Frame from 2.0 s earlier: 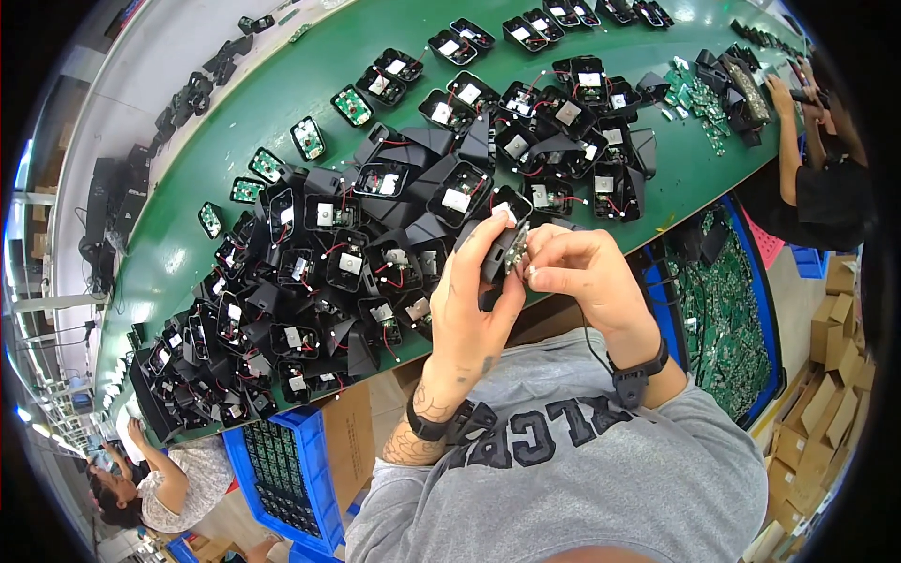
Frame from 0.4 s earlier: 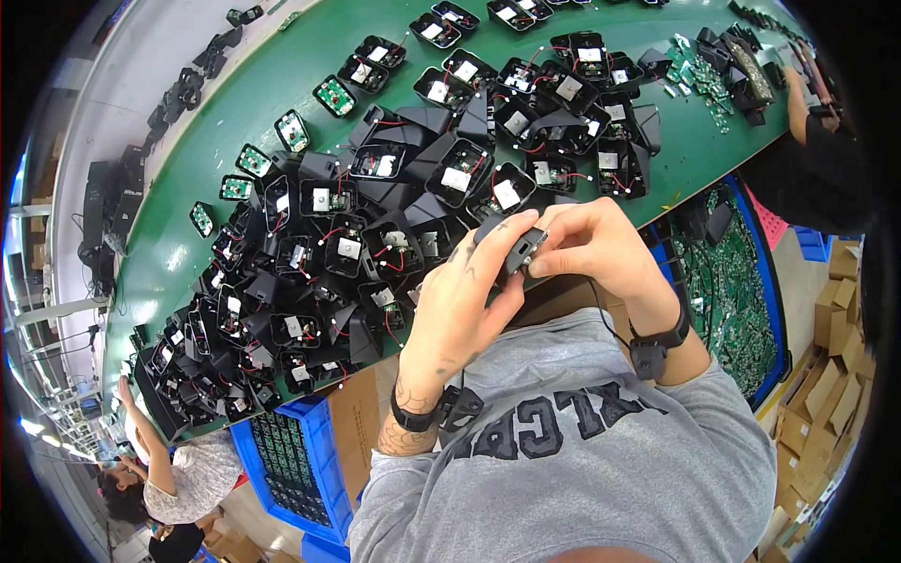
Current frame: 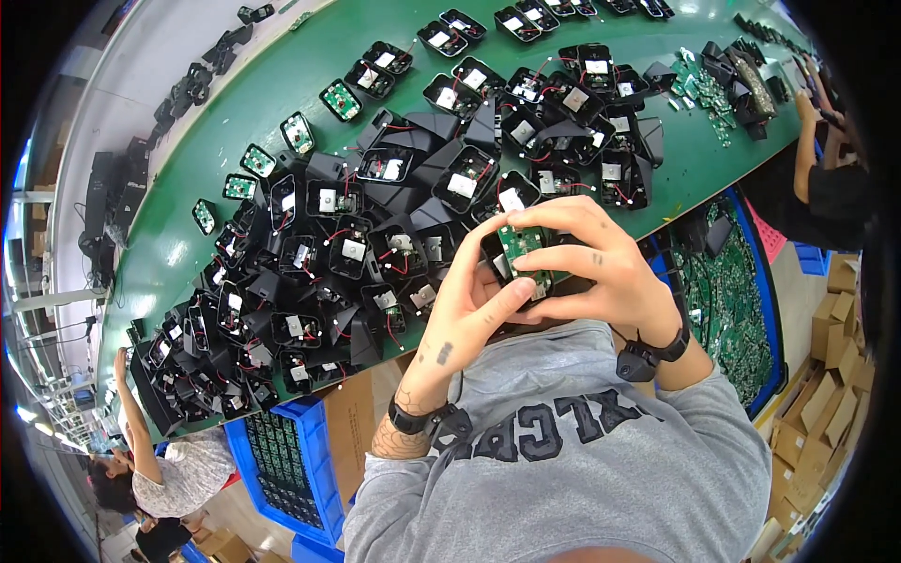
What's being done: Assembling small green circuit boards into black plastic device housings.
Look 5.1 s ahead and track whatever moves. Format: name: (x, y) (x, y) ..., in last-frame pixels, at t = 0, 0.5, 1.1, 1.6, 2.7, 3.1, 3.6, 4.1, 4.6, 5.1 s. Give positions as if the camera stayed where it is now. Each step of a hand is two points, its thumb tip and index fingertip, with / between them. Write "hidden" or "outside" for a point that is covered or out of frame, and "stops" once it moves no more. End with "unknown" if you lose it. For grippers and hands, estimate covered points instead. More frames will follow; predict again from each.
black plastic housing: (512, 262) (511, 261) (517, 248) (468, 255) (285, 135) (305, 126) stops
green circuit board: (525, 259) (532, 258) (516, 247) (471, 265) (283, 133) (305, 124) stops
black plastic housing: (370, 80) (370, 80) (370, 80) (370, 80) (351, 89) (344, 92) (306, 202) (502, 263) (494, 268) (527, 246)
green circuit board: hidden hidden hidden hidden hidden hidden hidden hidden (709, 138) (620, 219)
left hand: (526, 282)/(500, 210) (514, 267)/(503, 215) (531, 270)/(509, 205) (509, 272)/(475, 214) (307, 375)/(284, 346) (317, 355)/(304, 326) (312, 304)/(303, 243) (486, 294)/(453, 228) (470, 279)/(446, 228) (508, 255)/(491, 203)
right hand: (538, 317)/(524, 263) (536, 310)/(539, 248) (538, 288)/(528, 242) (497, 261)/(466, 203) (298, 128)/(296, 109) (374, 112)/(328, 90) (377, 189)/(293, 163) (541, 302)/(554, 286) (710, 150)/(719, 144) (638, 231)/(636, 183)

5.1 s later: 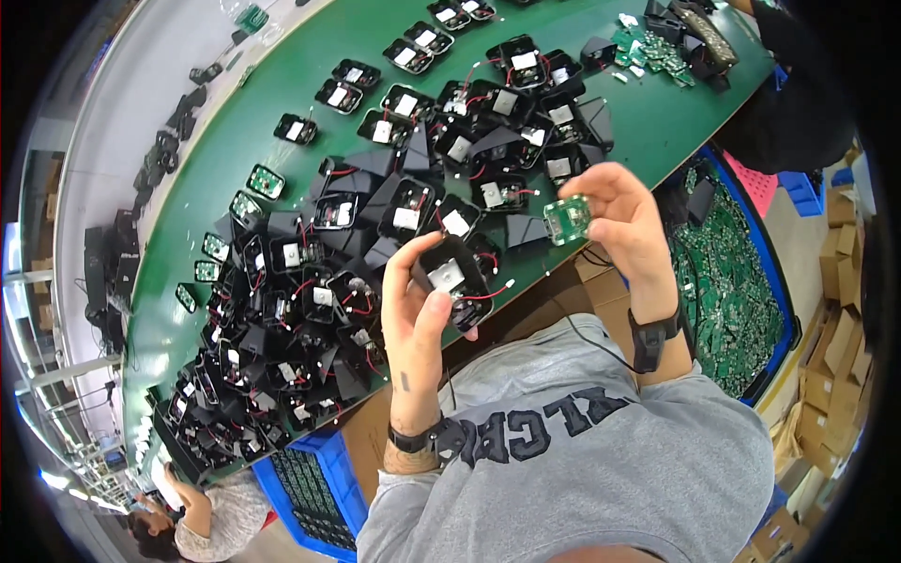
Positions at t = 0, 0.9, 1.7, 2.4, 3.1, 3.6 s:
black plastic housing: (455, 279) (457, 286) (434, 277) (439, 282) (440, 305) (451, 286)
green circuit board: (567, 220) (477, 287) (454, 268) (466, 271) (464, 295) (463, 283)
left hand: (444, 288)/(430, 234) (491, 305)/(459, 244) (481, 286)/(426, 233) (481, 294)/(446, 246) (491, 307)/(443, 269) (481, 302)/(429, 232)
right hand: (588, 229)/(580, 177) (508, 272)/(496, 246) (493, 279)/(477, 264) (490, 282)/(487, 292) (485, 305)/(499, 282) (499, 316)/(478, 265)

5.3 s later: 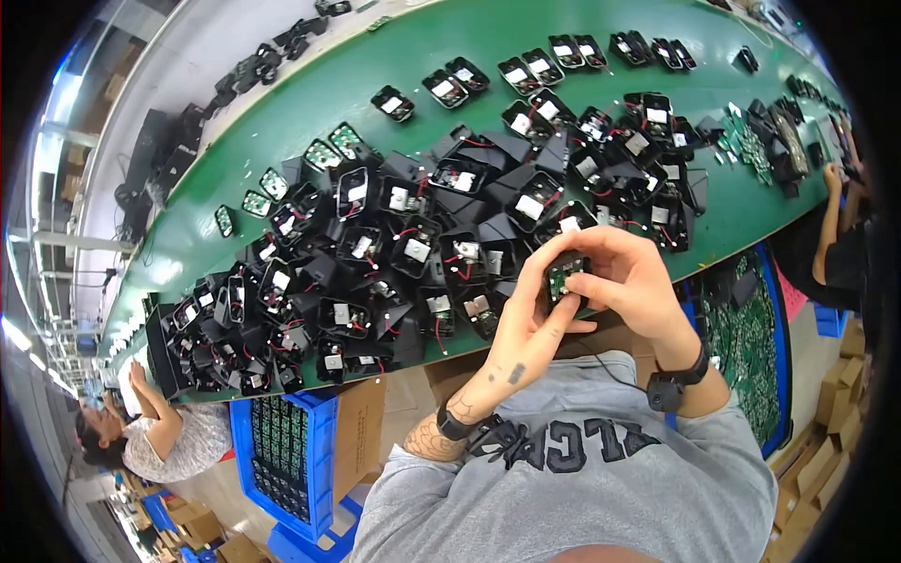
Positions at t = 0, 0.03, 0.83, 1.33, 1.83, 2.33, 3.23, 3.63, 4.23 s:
black plastic housing: (566, 277) (557, 272) (369, 121) (359, 121) (346, 120) stops
green circuit board: (566, 279) (556, 275) (367, 120) (358, 119) (347, 118) stops
black plastic housing: (393, 103) (393, 103) (393, 103) (435, 165) (502, 273) (443, 268) (460, 230) (422, 220) (441, 207)
green circuit board: hidden hidden hidden hidden hidden hidden hidden (718, 190) (722, 162)
left hand: (574, 292)/(556, 225) (571, 290)/(548, 223) (371, 360)/(371, 327) (355, 309)/(346, 251) (565, 315)/(532, 238) (513, 316)/(486, 232) (503, 232)/(477, 164) (450, 176)/(439, 140) (479, 179)/(448, 134)
right hand: (570, 280)/(558, 236) (566, 276)/(553, 231) (365, 120)/(355, 103) (397, 220)/(345, 173) (602, 342)/(606, 327) (756, 159)/(756, 156) (711, 175)/(718, 171) (724, 218)/(729, 204) (720, 192)/(729, 162)

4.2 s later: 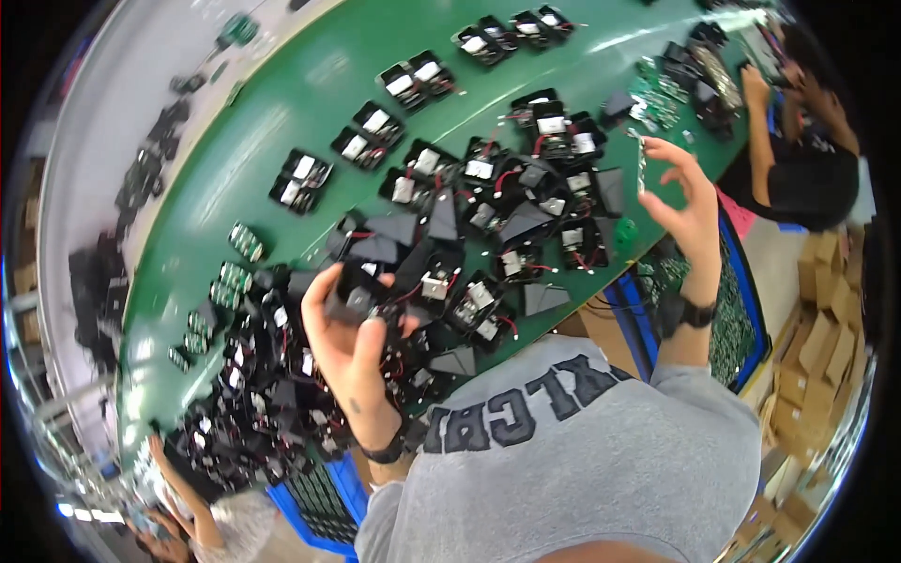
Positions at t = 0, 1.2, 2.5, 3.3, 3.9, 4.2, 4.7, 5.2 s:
black plastic housing: (360, 296) (415, 276) (412, 281) (420, 298) (427, 299) (414, 299) (423, 277) (417, 282)
green circuit board: (641, 166) (437, 295) (420, 287) (439, 294) (448, 298) (426, 295) (433, 285) (417, 294)
left hand: (377, 317)/(334, 267) (447, 309)/(393, 246) (444, 297)/(405, 264) (445, 305)/(437, 282) (455, 300)/(440, 285) (449, 302)/(405, 275) (440, 302)/(413, 239) (421, 290)/(390, 223)
right hand: (641, 203)/(649, 163) (474, 323)/(447, 283) (443, 293)/(448, 298) (445, 295)/(453, 304) (460, 292)/(446, 289) (449, 286)/(452, 283) (470, 313)/(435, 259) (453, 319)/(427, 288)

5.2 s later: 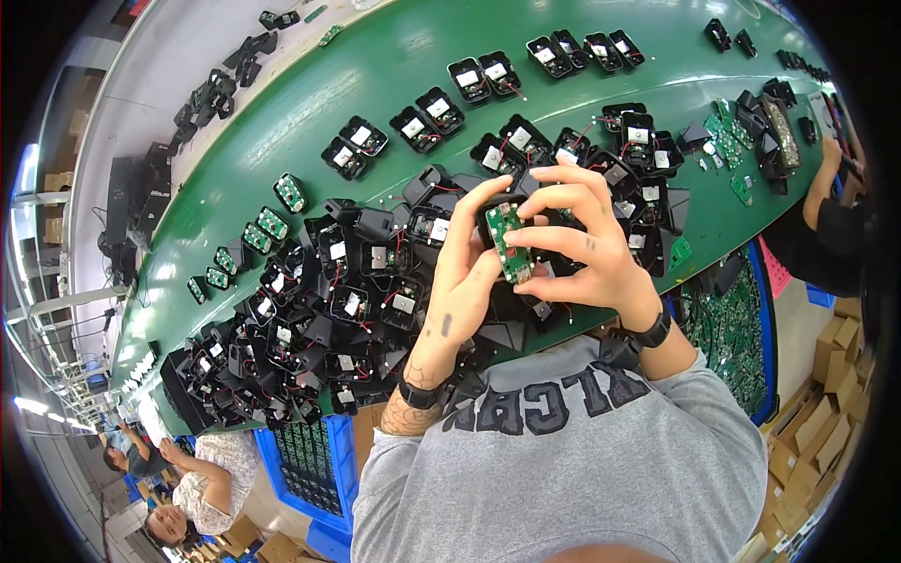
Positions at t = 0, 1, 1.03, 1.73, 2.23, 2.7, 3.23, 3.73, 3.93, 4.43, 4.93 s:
black plastic housing: (504, 236) (512, 229) (511, 224) (605, 102) (641, 54) stops
green circuit board: (511, 242) (508, 232) (508, 226) (604, 102) (642, 52) stops
black plastic housing: (345, 158) (345, 158) (345, 158) (345, 158) (330, 171) (456, 260) (539, 253) (498, 244) (500, 243) (506, 243) (462, 219)
green circuit board: (680, 253) (680, 253) (680, 253) (680, 253) (680, 253) (680, 253) (680, 253) (680, 253) (679, 252) (712, 209) (545, 194)
left hand: (504, 246)/(491, 176) (522, 243)/(514, 188) (526, 243)/(503, 180) (405, 273)/(403, 238) (359, 280)/(350, 245) (453, 275)/(426, 212) (536, 273)/(512, 210) (486, 246)/(475, 204) (491, 250)/(474, 203) (505, 257)/(478, 203) (501, 253)/(444, 195)
right hand: (526, 283)/(517, 242) (536, 231)/(524, 178) (537, 221)/(522, 169) (540, 6)/outside (354, 177)/(312, 165) (508, 295)/(531, 273) (589, 290)/(594, 271) (671, 274)/(694, 236) (670, 275)/(690, 236) (701, 233)/(708, 186) (589, 216)/(548, 185)

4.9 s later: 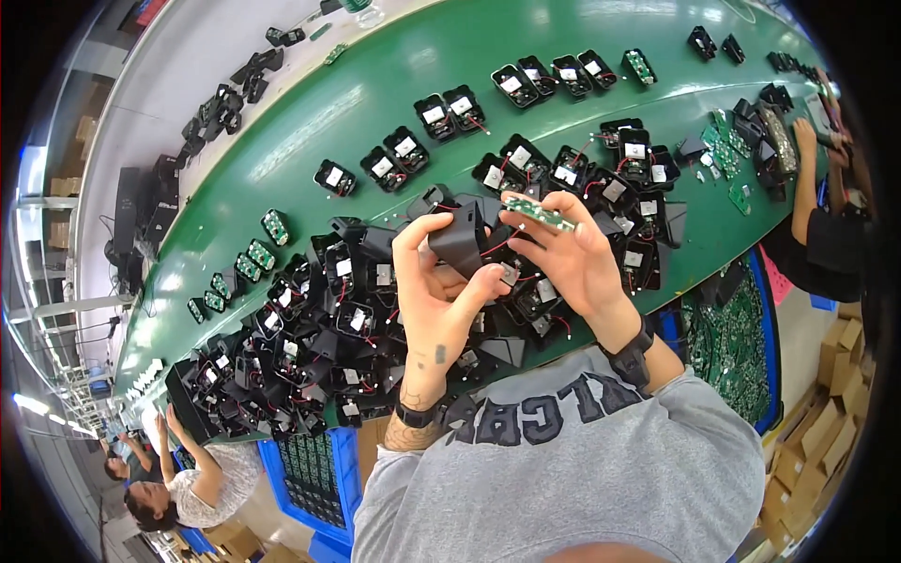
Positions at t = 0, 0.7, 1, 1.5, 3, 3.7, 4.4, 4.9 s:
black plastic housing: (460, 239) (455, 230) (458, 228) (474, 236) (472, 260) (467, 247) (476, 255) (473, 254)
green circuit board: (539, 214) (512, 220) (511, 223) (493, 230) (510, 242) (499, 228) (506, 230) (497, 242)
left hand: (498, 271)/(443, 216) (492, 254)/(434, 209) (493, 252)/(434, 208) (508, 255)/(467, 200) (509, 255)/(491, 237) (495, 242)/(469, 217) (501, 253)/(497, 230) (500, 258)/(476, 228)
right hand: (582, 234)/(543, 204) (559, 228)/(515, 213) (548, 243)/(514, 217) (522, 247)/(517, 232) (518, 245)/(506, 262) (512, 246)/(512, 244) (514, 238)/(494, 237) (506, 258)/(519, 238)

